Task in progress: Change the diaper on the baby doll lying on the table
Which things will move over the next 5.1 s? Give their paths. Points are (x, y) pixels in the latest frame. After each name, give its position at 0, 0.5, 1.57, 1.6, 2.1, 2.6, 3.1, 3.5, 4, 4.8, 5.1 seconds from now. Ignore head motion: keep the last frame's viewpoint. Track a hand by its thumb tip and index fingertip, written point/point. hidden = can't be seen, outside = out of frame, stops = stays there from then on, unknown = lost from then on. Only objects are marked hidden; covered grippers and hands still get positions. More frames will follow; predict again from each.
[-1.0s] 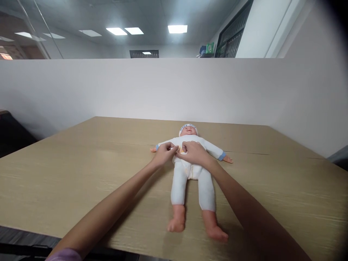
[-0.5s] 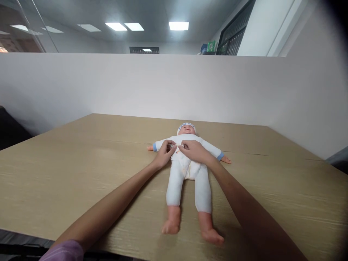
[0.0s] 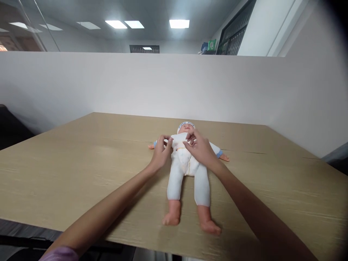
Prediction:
left hand: (173, 140)/(173, 142) (184, 171)/(178, 176) (185, 173)/(181, 174) (185, 173)/(181, 174) (185, 169)/(176, 161) (187, 167)/(183, 170) (183, 164)/(182, 166) (183, 164)/(182, 164) (186, 168)/(184, 166) (186, 167)/(186, 163) (188, 169)/(185, 168)
right hand: (187, 143)/(188, 140) (196, 175)/(197, 176) (191, 182)/(192, 176) (191, 182)/(192, 176) (197, 170)/(204, 167) (195, 172)/(196, 173) (196, 169)/(195, 170) (196, 171)/(195, 169) (195, 171)/(196, 171) (193, 171)/(195, 174) (193, 169)/(192, 169)

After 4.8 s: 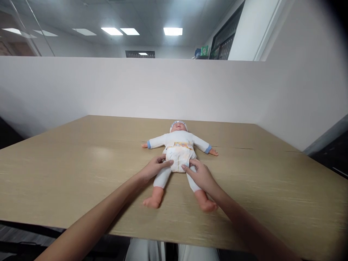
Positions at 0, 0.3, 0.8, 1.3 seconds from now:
left hand: (175, 161)/(177, 158) (178, 163)/(176, 163) (173, 158)/(174, 162) (163, 145)/(160, 138)
right hand: (183, 165)/(186, 169) (183, 164)/(183, 165) (188, 166)/(186, 163) (196, 147)/(198, 139)

